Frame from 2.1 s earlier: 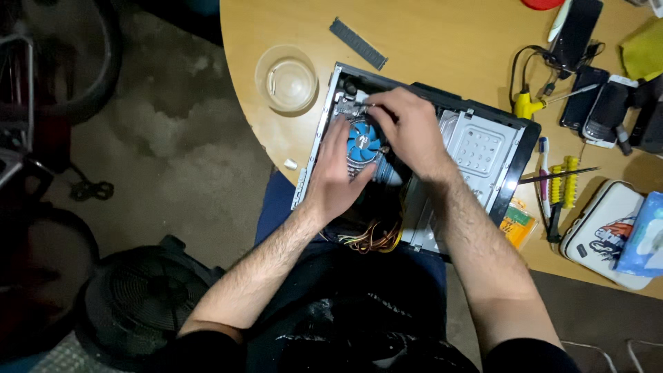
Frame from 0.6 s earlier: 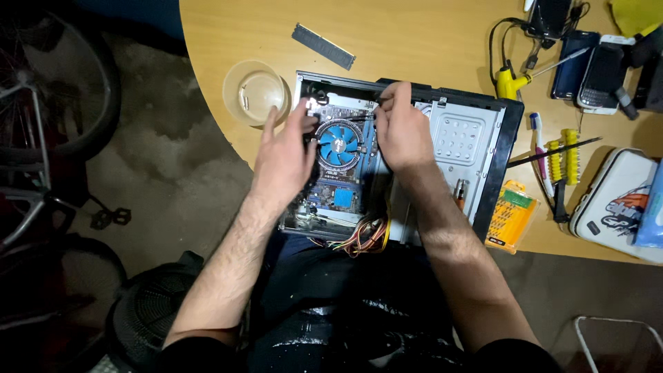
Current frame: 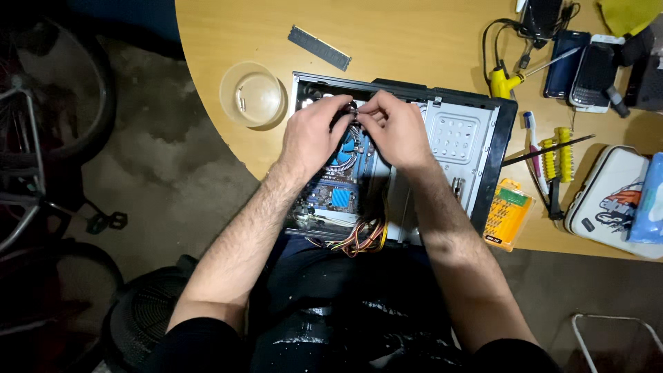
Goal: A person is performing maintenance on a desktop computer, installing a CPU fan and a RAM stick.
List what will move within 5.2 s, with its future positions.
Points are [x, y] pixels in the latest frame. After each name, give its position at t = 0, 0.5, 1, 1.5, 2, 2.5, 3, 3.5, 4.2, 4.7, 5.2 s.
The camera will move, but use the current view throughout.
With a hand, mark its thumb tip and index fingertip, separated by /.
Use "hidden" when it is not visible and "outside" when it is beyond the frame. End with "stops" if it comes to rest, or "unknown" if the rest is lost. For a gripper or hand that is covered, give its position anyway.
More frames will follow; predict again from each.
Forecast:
left hand: [347, 117]/[352, 99] [352, 124]/[351, 113] [329, 135]/[325, 135] [346, 123]/[349, 107] [337, 106]/[344, 104] [335, 103]/[335, 103] [349, 111]/[344, 121] [344, 121]/[340, 123] [348, 121]/[347, 118] [344, 114]/[359, 100] [347, 108]/[350, 106]
right hand: [362, 115]/[361, 110] [360, 124]/[356, 116] [347, 171]/[344, 164] [357, 122]/[354, 112] [362, 112]/[358, 109] [367, 112]/[365, 112] [356, 118]/[355, 107] [354, 137]/[357, 112] [357, 138]/[351, 117] [360, 134]/[351, 114] [350, 138]/[352, 113]

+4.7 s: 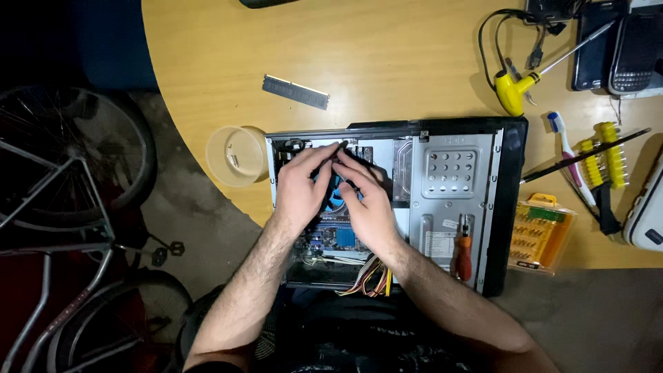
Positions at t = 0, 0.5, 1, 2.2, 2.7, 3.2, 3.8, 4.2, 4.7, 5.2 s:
left hand: [327, 161]/[339, 145] [332, 151]/[335, 147] [332, 154]/[332, 154] [331, 159]/[334, 157] [332, 159]/[337, 155] [333, 155]/[338, 150] stops
right hand: [346, 182]/[334, 161] [336, 186]/[337, 157] [331, 196]/[337, 162] [325, 204]/[340, 188] [327, 203]/[339, 190] [329, 205]/[339, 191] [325, 208]/[334, 193] [323, 208]/[333, 193] [324, 206]/[338, 188] [323, 201]/[338, 185]

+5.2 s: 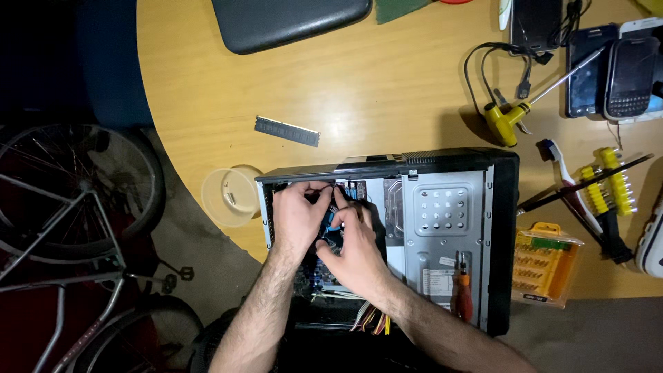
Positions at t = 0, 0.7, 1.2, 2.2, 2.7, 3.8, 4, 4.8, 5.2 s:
thin black CPU fan cable: [333, 186] [333, 184] [333, 185] [333, 191] [333, 190] [333, 187] [335, 186] [312, 184] [314, 183]
left hand: [327, 189]/[327, 186] [329, 186]/[333, 184] [329, 189]/[330, 186] [329, 188]/[331, 194] [329, 188]/[323, 206] [334, 190]/[327, 202] [328, 190]/[331, 182] [336, 300]/[337, 303] [327, 312]/[327, 313]
right hand: [317, 241]/[331, 225] [319, 250]/[330, 231] [315, 250]/[329, 230] [319, 253]/[334, 238] [319, 253]/[332, 236] [319, 245]/[332, 231] [318, 252]/[331, 236] [308, 260]/[299, 218] [311, 250]/[304, 210]

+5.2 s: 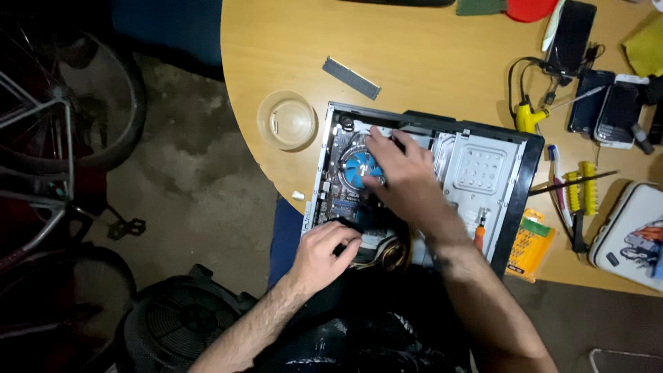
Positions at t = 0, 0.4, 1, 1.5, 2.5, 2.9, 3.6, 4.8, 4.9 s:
dark RAM stick: [351, 79] [351, 79] [351, 79] [351, 79] [351, 79] [352, 78] [384, 122] [413, 259] [414, 258]
left hand: [359, 238]/[359, 238] [361, 246]/[355, 230] [374, 205]/[340, 160] [387, 275]/[381, 268] [371, 106]/[365, 113] [338, 68]/[344, 64] [365, 152]/[362, 134] [387, 202]/[388, 193] [388, 188]/[392, 171]
right hand: [360, 177]/[366, 139] [395, 244]/[393, 230] [389, 252]/[391, 249] [412, 261]/[407, 245] [374, 109]/[371, 103] [364, 96]/[369, 78] [386, 125]/[387, 103] [421, 256]/[421, 252] [421, 255]/[423, 250]

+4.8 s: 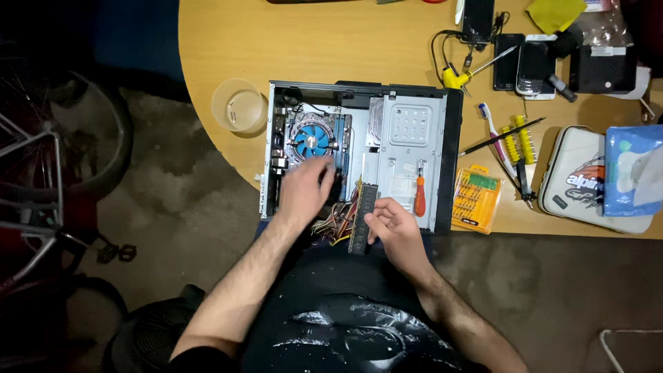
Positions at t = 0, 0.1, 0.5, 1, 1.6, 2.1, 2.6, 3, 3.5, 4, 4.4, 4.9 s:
dark RAM stick: [363, 219] [363, 216] [367, 184] [356, 166] [346, 144] [344, 147] [346, 145] [344, 144] [343, 149] [346, 146] [349, 134] [356, 139]
left hand: [333, 169]/[335, 162] [335, 159]/[338, 144] [346, 205]/[343, 203] [349, 199]/[338, 186] [345, 178]/[339, 170] [344, 181]/[337, 173] [349, 176]/[344, 171] [344, 177]/[339, 179] [334, 187]/[333, 185] [338, 179]/[328, 181] [343, 174]/[340, 164] [335, 126]/[342, 101]
right hand: [370, 214]/[370, 211] [369, 212]/[371, 208] [369, 186]/[388, 162] [360, 168]/[375, 137] [354, 122]/[347, 115] [351, 124]/[348, 124] [350, 129]/[350, 123] [348, 129]/[349, 123] [352, 129]/[351, 122] [362, 119]/[359, 119] [360, 108]/[364, 112] [367, 119]/[370, 116]

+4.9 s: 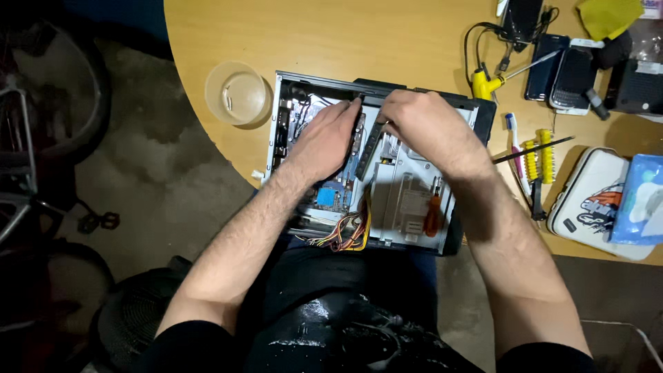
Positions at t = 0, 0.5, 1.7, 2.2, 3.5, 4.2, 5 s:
dark RAM stick: [370, 147] [356, 156] [360, 147] [352, 151] stops
left hand: [348, 130]/[358, 101] [344, 198]/[340, 192] [349, 188]/[348, 184] [344, 186]/[342, 184] [345, 177]/[347, 176] [343, 178]/[347, 177] [345, 177]/[345, 182]
right hand: [385, 125]/[388, 122] [365, 132]/[370, 126] [371, 130]/[368, 124] [348, 155]/[355, 130] [346, 170]/[355, 121] stops

